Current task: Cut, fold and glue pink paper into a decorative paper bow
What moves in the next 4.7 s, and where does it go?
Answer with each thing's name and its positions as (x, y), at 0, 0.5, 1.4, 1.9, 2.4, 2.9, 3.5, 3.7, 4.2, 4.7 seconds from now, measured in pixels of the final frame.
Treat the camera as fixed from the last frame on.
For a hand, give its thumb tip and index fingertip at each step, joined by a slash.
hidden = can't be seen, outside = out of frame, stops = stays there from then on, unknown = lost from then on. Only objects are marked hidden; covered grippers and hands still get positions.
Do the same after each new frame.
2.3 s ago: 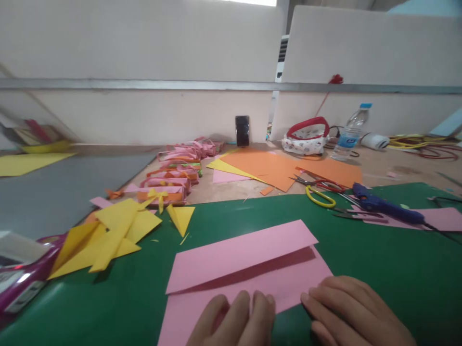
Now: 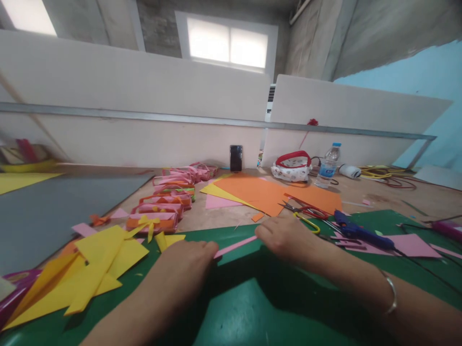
pink paper sheet: (235, 247) (234, 219) (233, 223) (234, 210) (243, 229) (248, 242) (254, 235) (255, 237) (243, 226) (247, 231)
left hand: (208, 255)/(213, 270) (182, 207)/(186, 211) (208, 182)/(231, 186) (228, 195)/(230, 198) (245, 218)/(244, 209) (256, 241)/(258, 221) (255, 242)/(249, 215) (241, 216)/(233, 204) (227, 220)/(228, 211) unknown
right hand: (265, 235)/(264, 240) (286, 215)/(285, 224) (265, 282)/(263, 278) (259, 254)/(261, 259) (253, 239)/(249, 248) (262, 240)/(248, 214) (262, 222)/(256, 216) (261, 228)/(253, 221) (269, 218)/(265, 215) (281, 211)/(273, 208)

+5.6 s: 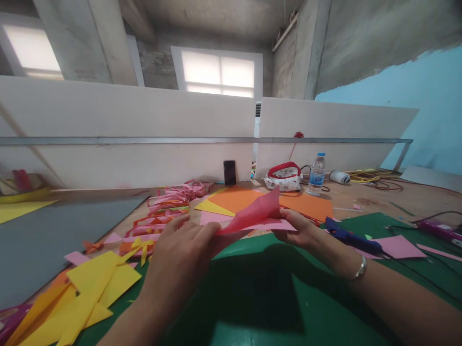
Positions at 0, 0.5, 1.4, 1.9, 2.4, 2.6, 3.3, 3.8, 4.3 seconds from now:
pink paper sheet: (247, 220) (240, 241) (236, 264) (234, 284) (234, 292) (239, 284) (237, 282) (250, 280) (248, 278)
left hand: (218, 238)/(217, 234) (215, 238)/(217, 234) (217, 238)/(205, 257) (210, 255)/(208, 263) (210, 265)/(209, 271) (211, 260)/(204, 268) (211, 261)/(214, 268) (244, 255)/(237, 264) (260, 285)/(242, 264)
right hand: (267, 214)/(267, 218) (271, 212)/(263, 206) (267, 215)/(265, 219) (268, 231)/(265, 235) (265, 241)/(264, 248) (267, 237)/(266, 244) (263, 248)/(262, 245) (264, 240)/(262, 243) (264, 243)/(262, 243)

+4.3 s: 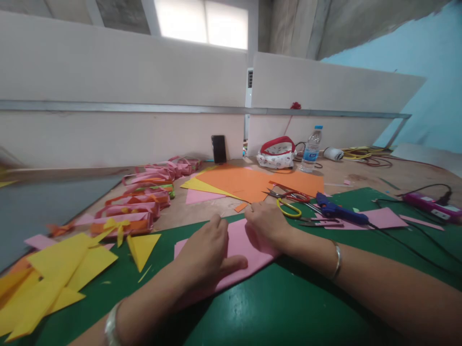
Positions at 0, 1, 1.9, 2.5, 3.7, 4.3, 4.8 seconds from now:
pink paper sheet: (235, 253) (228, 257) (231, 255) (222, 260) (224, 249) (224, 249) (222, 261)
left hand: (246, 260)/(229, 241) (236, 287)/(232, 247) (232, 292)/(224, 230) (205, 253)/(205, 222) (188, 231)/(193, 227) (213, 278)/(220, 285) unknown
right hand: (252, 219)/(251, 219) (236, 283)/(245, 262) (264, 274)/(265, 262) (269, 268)/(265, 265) (252, 208)/(248, 206) (250, 250)/(244, 239) (263, 271)/(263, 278)

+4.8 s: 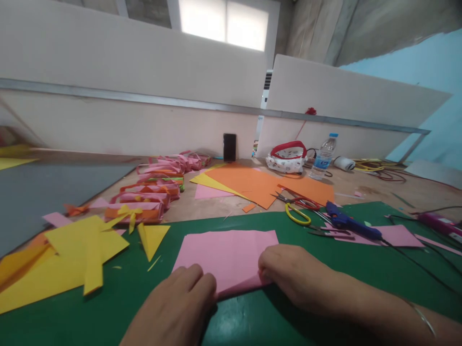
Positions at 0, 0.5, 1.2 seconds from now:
pink paper sheet: (230, 260) (228, 267) (227, 270)
right hand: (271, 276)/(270, 282) (267, 279)/(276, 292) (264, 284)/(282, 292)

